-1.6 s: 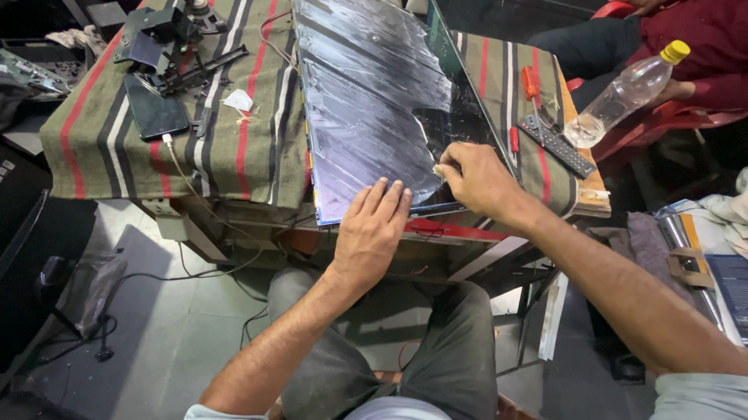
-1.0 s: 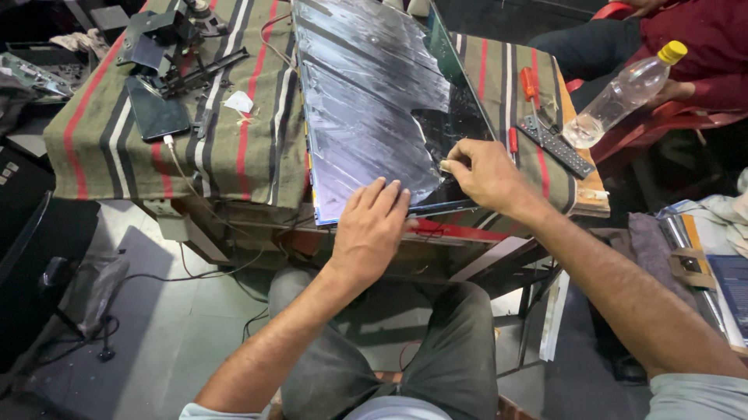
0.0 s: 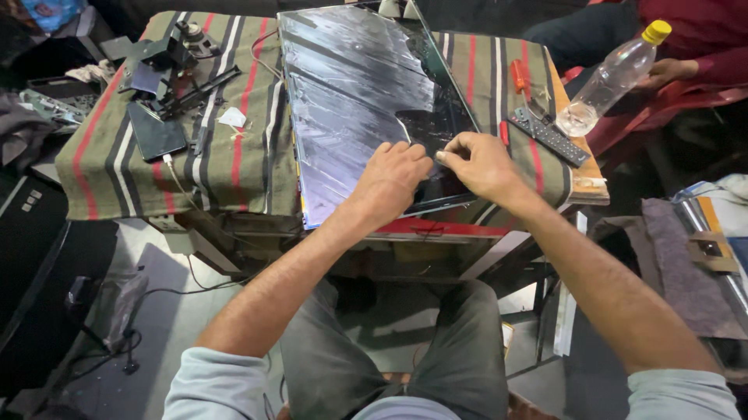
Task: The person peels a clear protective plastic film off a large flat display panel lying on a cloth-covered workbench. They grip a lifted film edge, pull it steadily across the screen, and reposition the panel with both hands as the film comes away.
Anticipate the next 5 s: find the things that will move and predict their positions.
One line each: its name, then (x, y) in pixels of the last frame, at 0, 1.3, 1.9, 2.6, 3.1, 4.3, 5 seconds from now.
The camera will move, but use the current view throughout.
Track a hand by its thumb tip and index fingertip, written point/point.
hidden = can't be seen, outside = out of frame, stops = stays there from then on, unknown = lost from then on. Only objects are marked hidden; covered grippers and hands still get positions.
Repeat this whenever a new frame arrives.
small razor blade: (441, 156) (435, 162) (435, 163) (435, 161) (432, 163) (427, 175) (428, 165)
thin scrap of peeled film: (430, 170) (414, 165) (323, 150) (236, 135) hidden hidden hidden
left hand: (413, 180)/(423, 176) (414, 174)/(414, 160) (381, 157)/(379, 157) (235, 133)/(238, 130) (219, 136)/(217, 133) (349, 228)/(352, 202) (347, 228)/(353, 201)
right hand: (440, 156)/(448, 156) (435, 161)/(441, 160) (436, 163)/(442, 162) (436, 162)/(444, 158) (434, 164)/(441, 162) (425, 172)/(433, 172) (429, 163)/(437, 163)

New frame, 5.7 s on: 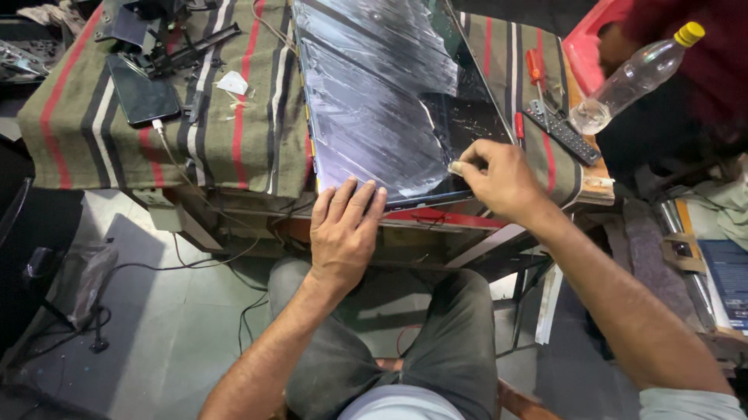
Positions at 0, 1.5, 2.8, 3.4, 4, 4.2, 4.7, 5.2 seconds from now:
small razor blade: (455, 168) (450, 164) (471, 141) (469, 152) (450, 148) (448, 139) (440, 131) (444, 144)
right hand: (455, 162)/(463, 164) (450, 161)/(457, 161) (471, 139)/(475, 144) (471, 152)/(473, 152) (450, 146)/(458, 146) (448, 138)/(458, 138) (440, 129)/(449, 129) (445, 142)/(452, 141)

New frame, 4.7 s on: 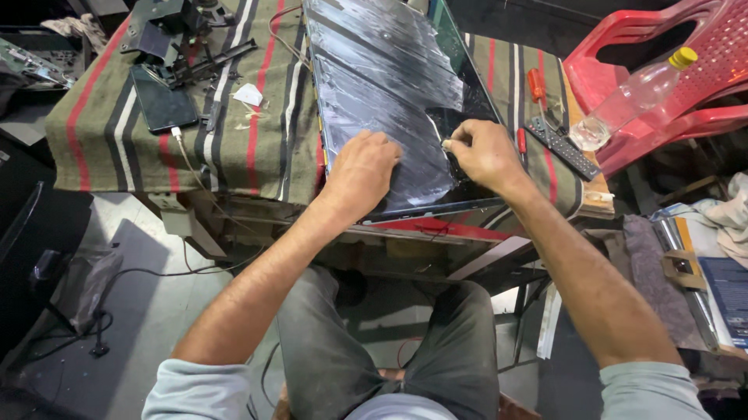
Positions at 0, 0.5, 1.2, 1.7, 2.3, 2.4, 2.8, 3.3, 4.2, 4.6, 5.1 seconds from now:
small razor blade: (446, 145) (450, 156) (458, 164) (436, 110) (436, 116) (436, 116) (440, 126) (442, 137) (464, 144) (463, 141) (458, 128)
left hand: (394, 161)/(395, 159) (434, 232)/(410, 191) (433, 220)/(414, 188) (434, 219)/(414, 187) (435, 218)/(414, 183) (435, 218)/(414, 184) (435, 219)/(413, 185) (435, 218)/(414, 184) (425, 134)/(444, 132) (427, 132)/(438, 130) (411, 126)/(425, 123)
right hand: (447, 143)/(455, 143) (452, 155)/(458, 154) (458, 162)/(463, 161) (436, 109)/(444, 108) (434, 115)/(441, 114) (435, 115)/(442, 115) (440, 125)/(446, 123) (441, 135)/(448, 135) (465, 144)/(470, 145) (464, 140)/(469, 142) (458, 128)/(464, 130)

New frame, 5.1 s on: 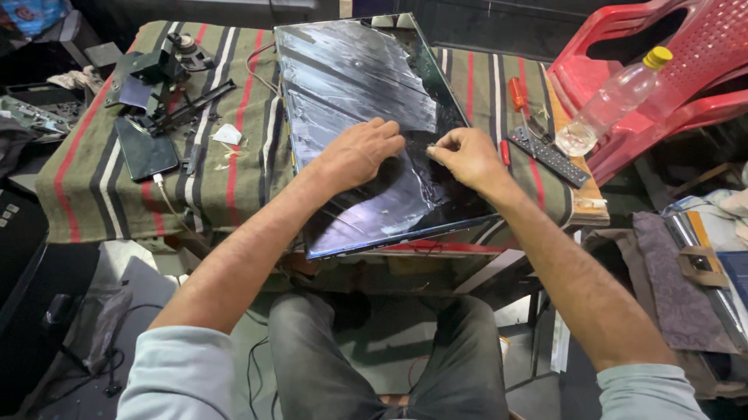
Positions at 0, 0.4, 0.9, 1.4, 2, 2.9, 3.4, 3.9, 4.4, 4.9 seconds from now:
small razor blade: (431, 152) (429, 150) (430, 150) (431, 149) (420, 143) (405, 136) (407, 141) (409, 145) (414, 154) (418, 170)
thin scrap of peeled film: hidden (399, 141) (349, 91) (230, 144) hidden hidden hidden hidden hidden hidden
left hand: (380, 157)/(392, 153) (378, 145)/(391, 138) (343, 94)/(340, 90) (230, 131)/(230, 123) (237, 121)/(227, 123) (380, 211)/(353, 155) (409, 251)/(386, 176) stops
right hand: (430, 152)/(438, 153) (429, 150)/(436, 150) (429, 149)/(436, 148) (430, 149)/(437, 149) (419, 143)/(427, 140) (403, 134)/(412, 130) (405, 139)/(414, 136) (408, 142)/(416, 140) (412, 152)/(419, 149) (417, 167)/(425, 166)

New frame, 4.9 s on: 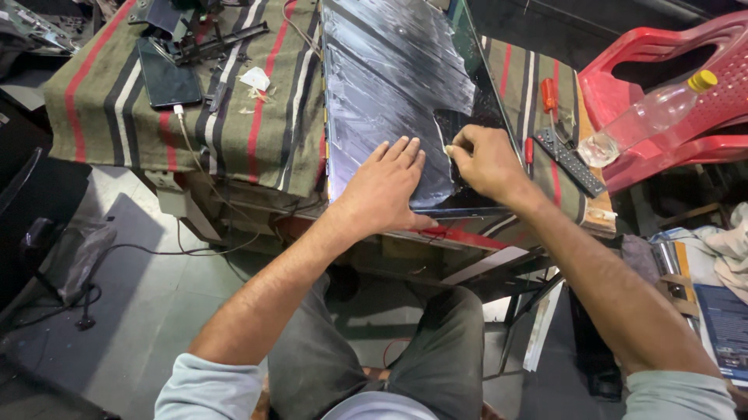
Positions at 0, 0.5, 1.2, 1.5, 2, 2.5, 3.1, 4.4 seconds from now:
small razor blade: (449, 150) (452, 126) (441, 122) (446, 137) (451, 156) (455, 171) (462, 151) (451, 160)
right hand: (448, 147)/(457, 148) (450, 125)/(460, 126) (442, 121)/(449, 119) (446, 134)/(452, 132) (450, 152)/(457, 152) (455, 169)/(462, 168) (460, 150)/(469, 150) (451, 157)/(458, 156)

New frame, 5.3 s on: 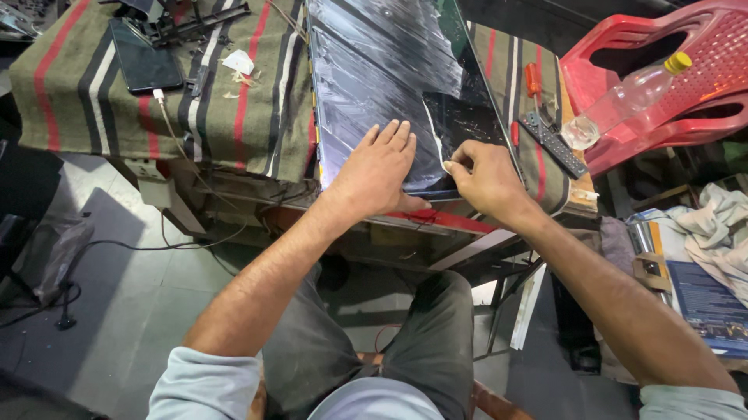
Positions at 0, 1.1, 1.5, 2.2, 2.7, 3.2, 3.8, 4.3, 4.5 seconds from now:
small razor blade: (446, 166) (448, 161) (448, 175) (443, 144) (453, 163) (441, 107) (435, 104) (433, 106) (436, 113)
right hand: (446, 164)/(453, 164) (447, 158)/(454, 160) (449, 170)/(458, 172) (442, 142)/(449, 142) (454, 162)/(462, 164) (441, 107)/(445, 108) (436, 103)/(443, 108) (433, 104)/(443, 107) (436, 112)/(445, 111)

